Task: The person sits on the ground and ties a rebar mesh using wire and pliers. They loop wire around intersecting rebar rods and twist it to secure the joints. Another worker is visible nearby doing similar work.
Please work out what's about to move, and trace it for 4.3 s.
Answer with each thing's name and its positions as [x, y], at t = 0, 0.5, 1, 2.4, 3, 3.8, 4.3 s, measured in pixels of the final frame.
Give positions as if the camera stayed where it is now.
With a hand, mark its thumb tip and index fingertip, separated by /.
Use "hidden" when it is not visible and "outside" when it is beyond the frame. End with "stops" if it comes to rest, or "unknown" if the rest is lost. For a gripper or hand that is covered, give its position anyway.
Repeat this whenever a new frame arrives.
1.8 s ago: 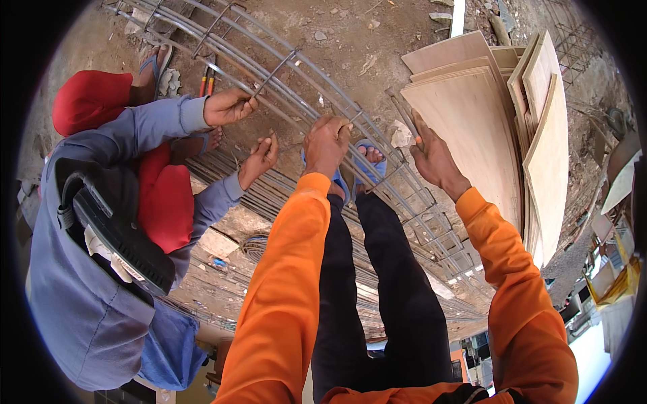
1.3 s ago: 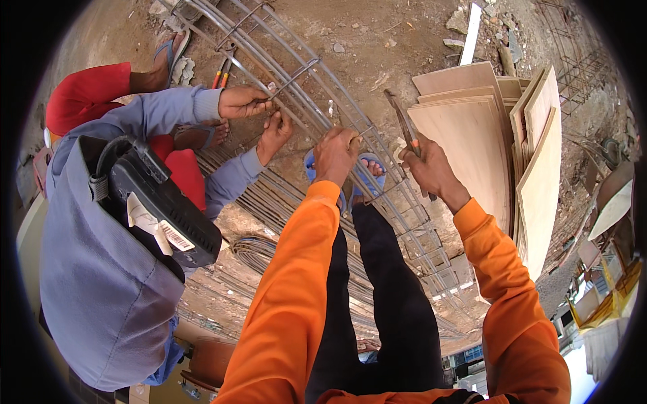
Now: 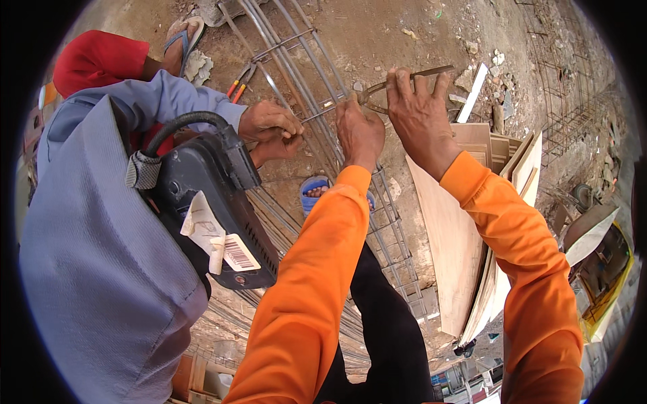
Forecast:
rusty metal pliers: [394, 87] [388, 115] [381, 111] [391, 119] [388, 105] [393, 128] [397, 104]
thin tie wire: [356, 95] hidden hidden hidden hidden [351, 271] hidden
left hand: [366, 110]/[353, 94] [348, 134]/[335, 125] [331, 112]/[341, 121] [327, 106]/[334, 113] [325, 107]/[334, 115] [340, 267]/[342, 261] [298, 272]/[301, 269]
right hand: [404, 104]/[399, 73] [409, 130]/[412, 111] [404, 131]/[406, 120] [402, 143]/[406, 133] [419, 114]/[409, 92] [399, 147]/[403, 148] [422, 112]/[410, 84]

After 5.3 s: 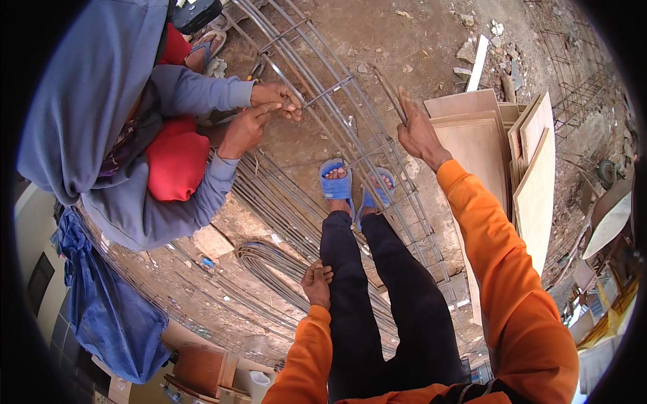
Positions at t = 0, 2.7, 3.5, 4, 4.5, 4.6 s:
rusty metal pliers: [391, 97] [397, 332] [402, 286] [403, 264] stops
thin tie wire: hidden hidden [329, 269] [295, 162] [367, 251] [380, 267]
right hand: [403, 127]/[402, 91] [391, 346]/[397, 337] [401, 297]/[411, 284] [404, 302]/[406, 292] [410, 314]/[413, 308] [409, 311]/[413, 305]

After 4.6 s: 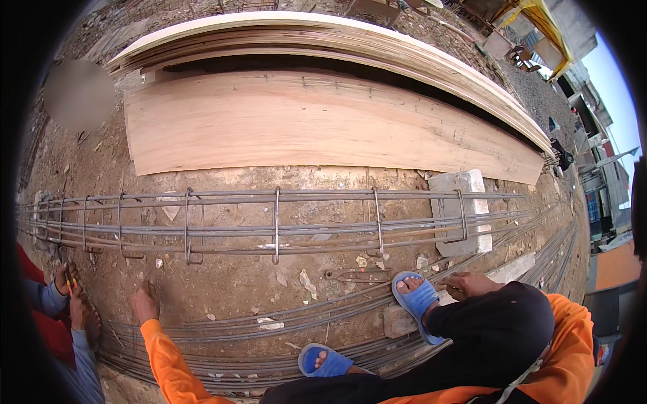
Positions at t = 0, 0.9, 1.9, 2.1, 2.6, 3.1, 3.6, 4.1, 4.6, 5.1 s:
thin tie wire: [203, 311] [569, 202] [436, 171] [427, 169] [426, 168] [425, 169] [430, 169] [432, 165] [422, 171] [411, 167]
long rebar cage: [253, 224] [253, 224] [387, 221] [387, 223] [390, 219] [400, 215] [401, 214] [389, 219] [399, 214] [390, 219]
left hand: [148, 285]/[145, 284] [530, 145]/[502, 142] [420, 226]/[413, 232] [415, 225]/[408, 232] [416, 219]/[410, 229] [420, 217]/[413, 227] [419, 214]/[406, 218] [426, 216]/[417, 205] [420, 220]/[416, 202] [422, 219]/[409, 203]
right hand: [449, 294]/[441, 283] [600, 151]/[582, 132] [452, 226]/[456, 231] [456, 225]/[460, 230] [460, 222]/[461, 227] [462, 222]/[462, 228] [463, 220]/[463, 226] [475, 247]/[465, 248] [457, 225]/[459, 209] [445, 214]/[452, 204]

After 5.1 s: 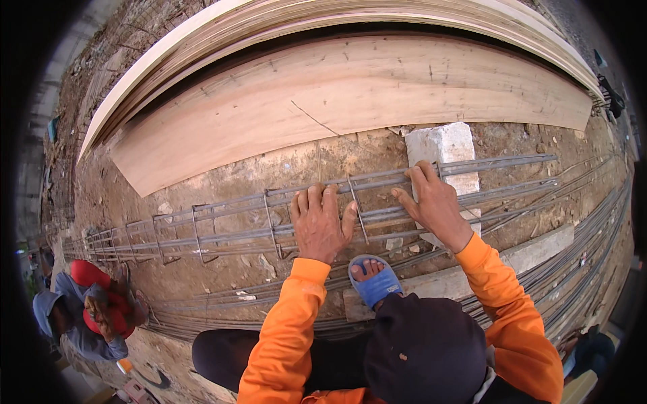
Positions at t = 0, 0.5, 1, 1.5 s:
thin tie wire: [340, 136] [353, 132] [411, 222] [364, 188]
left hand: [353, 206]/[333, 188] [350, 199]/[339, 191] [391, 185]/[394, 192] [352, 180]/[348, 171]
right hand: [399, 193]/[412, 177] [421, 198]/[420, 178] [424, 251]/[416, 225] [381, 210]/[374, 189]

